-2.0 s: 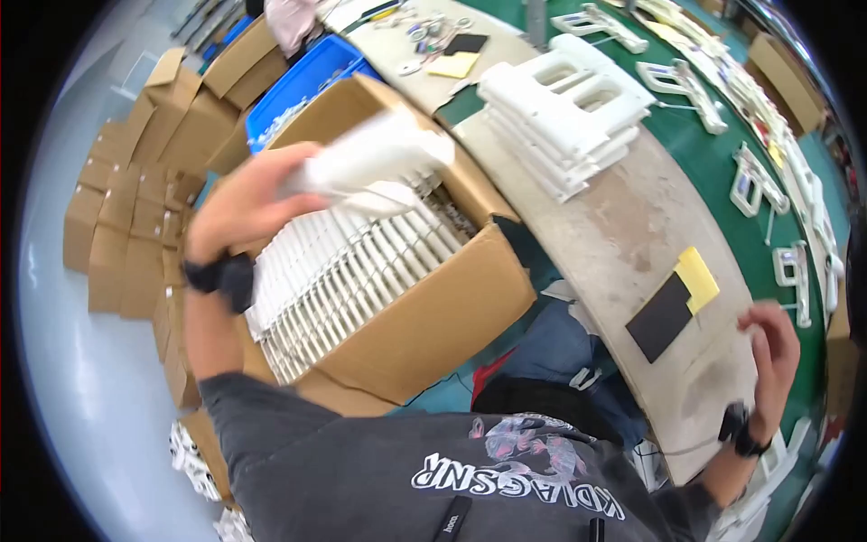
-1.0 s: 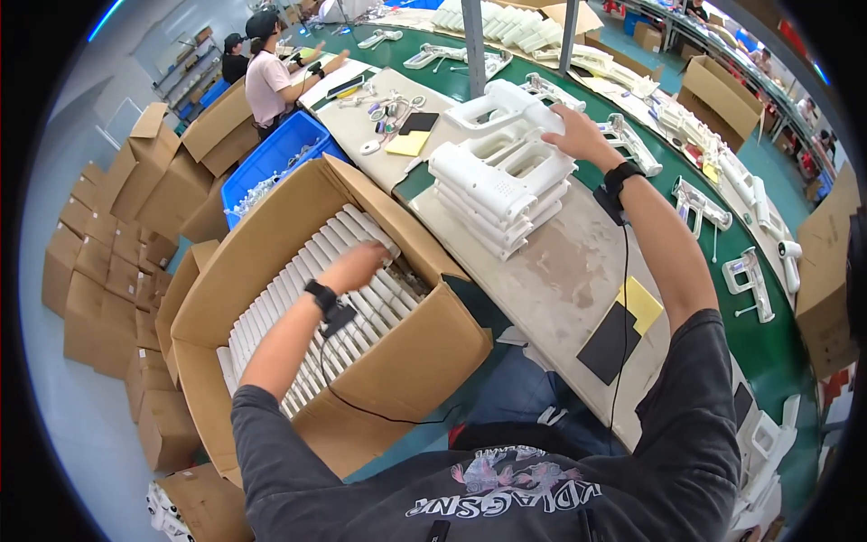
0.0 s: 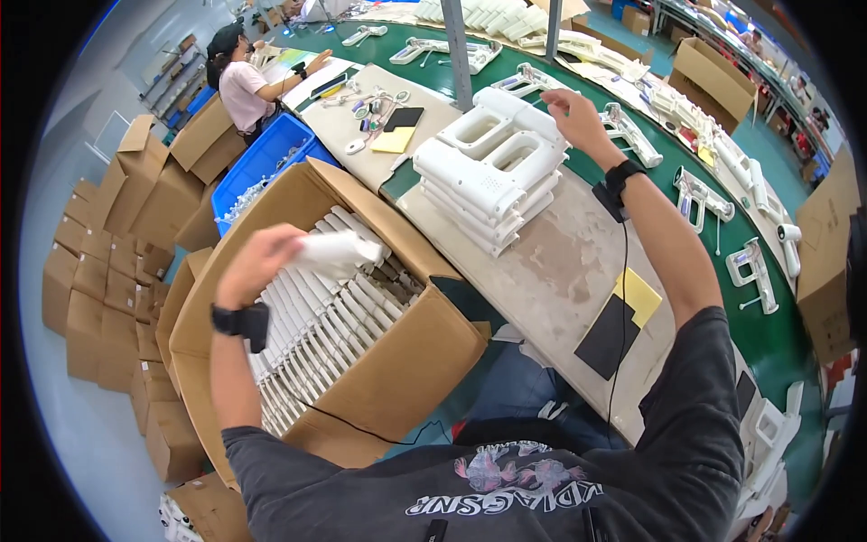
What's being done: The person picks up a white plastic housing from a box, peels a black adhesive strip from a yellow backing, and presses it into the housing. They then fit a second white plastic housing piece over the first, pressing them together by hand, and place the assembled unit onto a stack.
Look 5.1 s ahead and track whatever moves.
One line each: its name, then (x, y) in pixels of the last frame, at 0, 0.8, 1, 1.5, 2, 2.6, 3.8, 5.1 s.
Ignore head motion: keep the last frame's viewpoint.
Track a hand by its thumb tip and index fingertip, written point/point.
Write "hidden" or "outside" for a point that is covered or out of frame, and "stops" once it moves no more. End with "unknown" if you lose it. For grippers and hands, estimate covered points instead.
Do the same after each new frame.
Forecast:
white plastic housing cover: (336, 252) (604, 211) (606, 227) (588, 217) (584, 217) (608, 224) hidden hidden
white plastic housing cover: hidden hidden hidden hidden (384, 288) (489, 263) (576, 202) (549, 210)
left hand: (300, 244)/(304, 243) (478, 151)/(470, 141) (351, 237)/(350, 237) (388, 316)/(401, 295) (374, 289)/(372, 282) (537, 223)/(506, 215) (412, 299)/(424, 289) (503, 50)/(540, 83)
right hand: (549, 110)/(540, 99) (651, 262)/(656, 196) (637, 273)/(647, 226) (614, 247)/(626, 215) (609, 242)/(621, 213) (554, 296)/(534, 251) (609, 234)/(622, 199) (605, 249)/(617, 205)

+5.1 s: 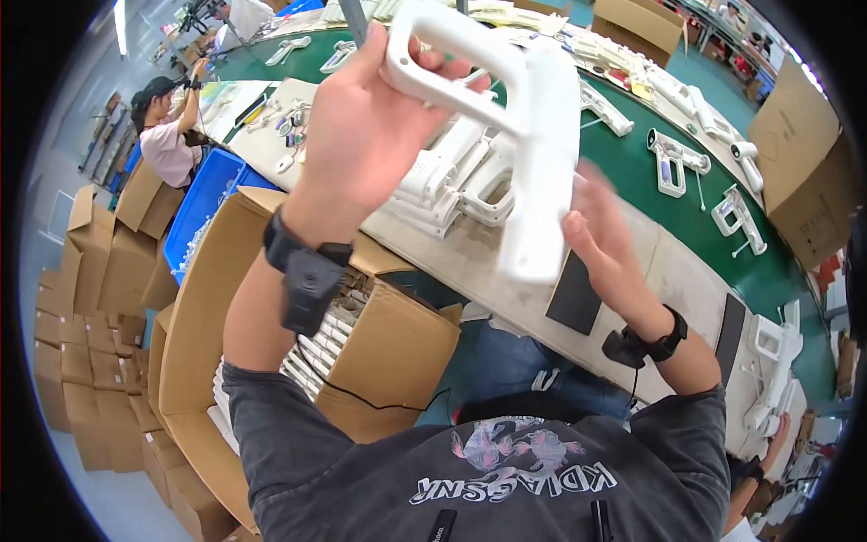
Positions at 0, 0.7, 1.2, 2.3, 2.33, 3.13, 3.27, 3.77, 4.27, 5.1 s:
white plastic housing cover: (528, 129) (525, 155) stops
white housing with motor and battery: (740, 218) (740, 218) (740, 218) (695, 280) (687, 283) (658, 300) stops
black foam sheet on yellow backing: (576, 291) (576, 291) (576, 291) (576, 291) (576, 291) (593, 324) (600, 325) (601, 321) (571, 312) (525, 281)
small black foam pad: hidden hidden hidden hidden hidden (635, 329) (651, 309) (679, 284) stops
small black foam pad: hidden hidden hidden hidden hidden hidden (623, 313) (627, 289) (667, 289) (644, 317)
left hand: (393, 23)/(445, 50) (392, 274)/(401, 249) (456, 406)/(460, 391) (566, 279)/(529, 229) (564, 278)/(530, 234) (616, 347)/(618, 329) (614, 341)/(613, 325) (624, 319)/(619, 305) (606, 309)/(601, 289) (326, 322)/(318, 299)
right hand: (563, 219)/(565, 166) (577, 189)/(586, 157) (625, 174)/(633, 154) (660, 333)/(670, 326) (652, 339)/(662, 332) (635, 338)/(634, 320) (651, 320)/(654, 302) (672, 293)/(677, 274) (652, 311)/(656, 289) (673, 321)/(673, 305)

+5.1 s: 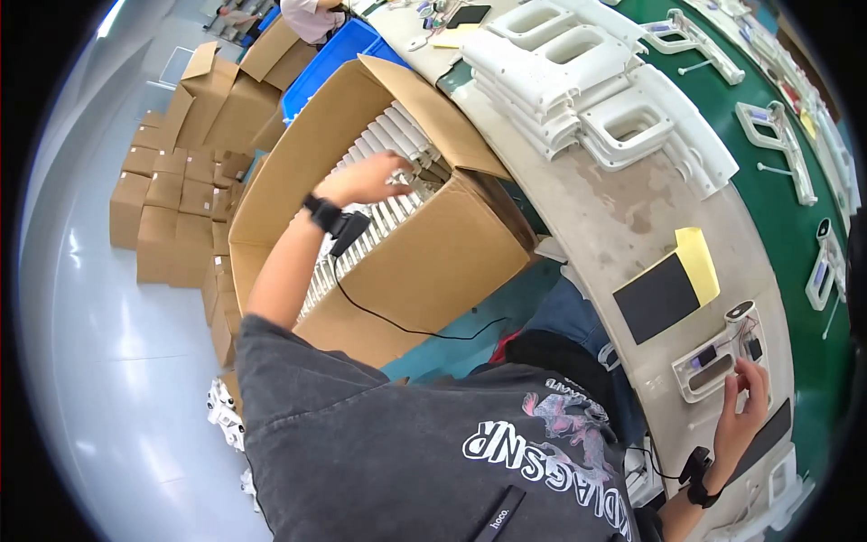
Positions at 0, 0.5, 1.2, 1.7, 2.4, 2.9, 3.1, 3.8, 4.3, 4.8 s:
white housing with motor and battery: (725, 350) (725, 350) (725, 350) (725, 350) (725, 350) (725, 350) (725, 350) (722, 509) outside outside
white housing with motor and battery: (825, 264) (825, 264) (825, 264) (825, 264) (825, 264) (825, 264) (825, 264) (825, 264) (825, 264) (831, 333)
white plastic housing cover: hidden hidden (690, 316) (751, 364) (748, 362) (745, 360) (743, 357) (737, 521) outside outside
left hand: (406, 192)/(408, 170) (389, 180)/(397, 170) (782, 360)/(780, 339) (726, 353)/(769, 335) (723, 350)/(764, 332) (718, 349)/(761, 332) (717, 348)/(755, 323) (719, 480)/(761, 458) (821, 339)/(826, 263) (797, 347)/(825, 270)
right hand: (730, 379)/(739, 363) (735, 383)/(746, 366) (748, 405)/(781, 390) (739, 402)/(773, 370) (740, 398)/(774, 365) (738, 394)/(770, 363) (749, 391)/(772, 359) (704, 536)/(717, 519) outside outside

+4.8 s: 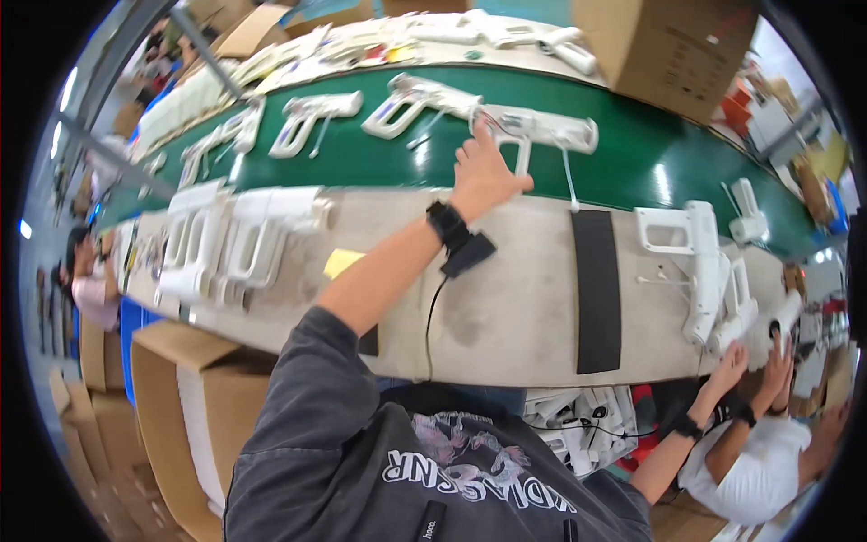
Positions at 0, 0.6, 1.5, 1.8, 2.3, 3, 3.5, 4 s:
white housing with motor and battery: (532, 133) (448, 272) stops
black foam sheet on yellow backing: (347, 278) (347, 278) (355, 335) (352, 312) (373, 311) (369, 289) (370, 255) (370, 255)
small black foam pad: hidden hidden (382, 347) (464, 248) (452, 255) stops
small black foam pad: hidden hidden hidden hidden (384, 304) (414, 313) stops
left hand: (526, 184)/(475, 120) (410, 311)/(348, 280) (339, 334)/(340, 322) (330, 303)/(330, 299) (360, 307)/(365, 295) (337, 294)/(329, 272) (164, 412)/(162, 396) (239, 440)/(232, 427)
right hand: (733, 339)/(735, 337) (442, 300)/(430, 283) (391, 353)/(378, 329) (467, 262)/(466, 241) (396, 315)/(381, 291) (437, 315)/(419, 302) (447, 315)/(425, 312) (474, 287)/(449, 276)

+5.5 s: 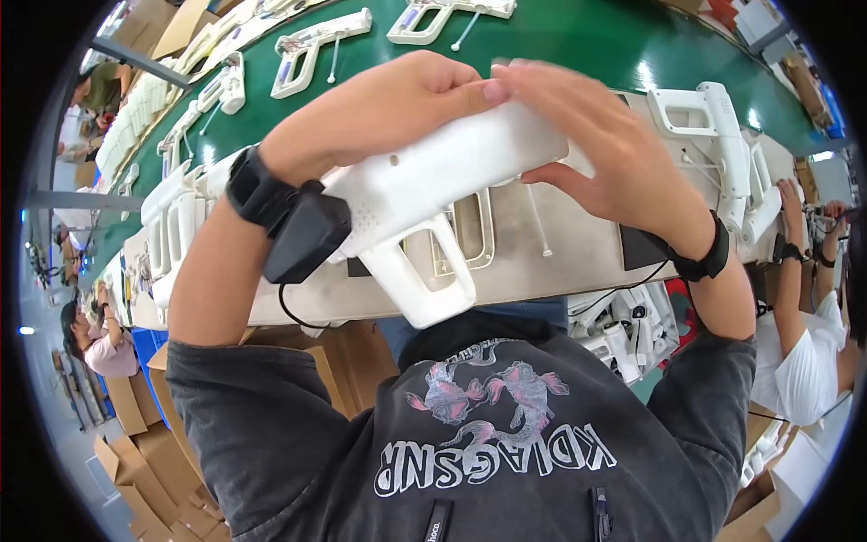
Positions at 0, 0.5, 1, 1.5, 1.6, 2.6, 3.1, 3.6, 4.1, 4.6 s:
white housing with motor and battery: (467, 230) (467, 230) (467, 230) (569, 194) (604, 208) (744, 147) (767, 184) stops
white housing with motor and battery: (447, 14) (447, 14) (447, 14) (447, 14) (447, 14) (447, 14) (490, 1) (468, 26) (480, 187) (465, 189)
white plastic housing cover: (427, 183) (484, 160) (483, 159) (569, 184) (602, 197) (743, 143) (767, 181) stops
white plastic housing cover: hidden hidden hidden hidden hidden hidden hidden (141, 479) (304, 267) (310, 243)
left hand: (501, 90)/(471, 128) (471, 200)/(462, 134) (469, 198)/(460, 139) (499, 221)/(517, 148) (517, 223)/(541, 142) (254, 427)/(258, 416) (267, 421)/(264, 414) unknown
right hand: (537, 163)/(509, 62) (551, 176)/(536, 125) (543, 169)/(526, 125) (595, 213)/(582, 164) (631, 226)/(621, 175) (750, 132)/(754, 122) (468, 37)/(469, 27) (483, 109)/(477, 98) (495, 272)/(489, 255) (389, 126)/(401, 94)

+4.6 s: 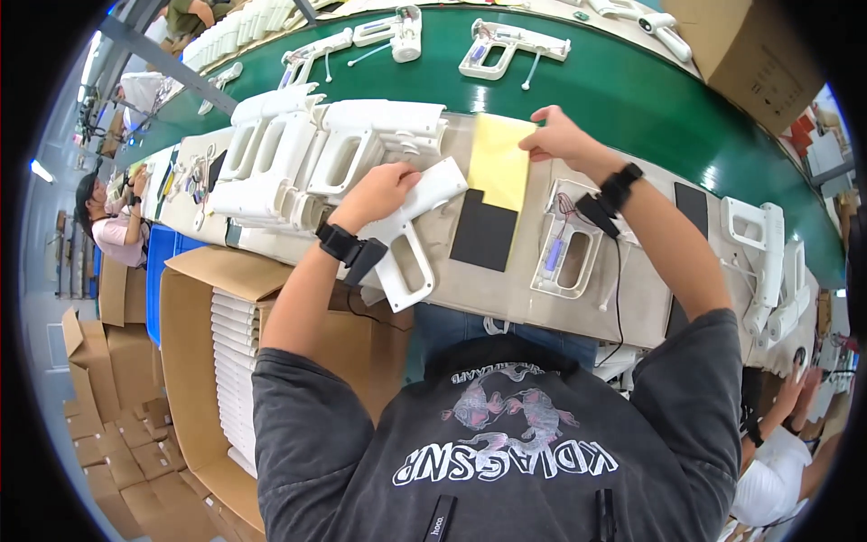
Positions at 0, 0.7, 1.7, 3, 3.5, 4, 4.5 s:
black foam sheet on yellow backing: (492, 192) (524, 285) (503, 250) (511, 181) stops
white plastic housing cover: (410, 214) (409, 209) (409, 209) (409, 209) (417, 206) (594, 228) (625, 215)
small black foam pad: hidden (517, 249) (592, 207) (597, 204) (597, 204) hidden hidden
left hand: (416, 178)/(411, 177) (511, 269)/(512, 250) (492, 256)/(476, 217) (471, 207)/(449, 167) (416, 220)/(397, 181) (565, 241)/(583, 194) (602, 232)/(613, 196)
right hand: (517, 144)/(531, 120) (530, 265)/(519, 236) (604, 216)/(598, 197) (582, 264)/(552, 246) (599, 249)/(564, 235) (624, 256)/(621, 198) (646, 246)/(644, 201)

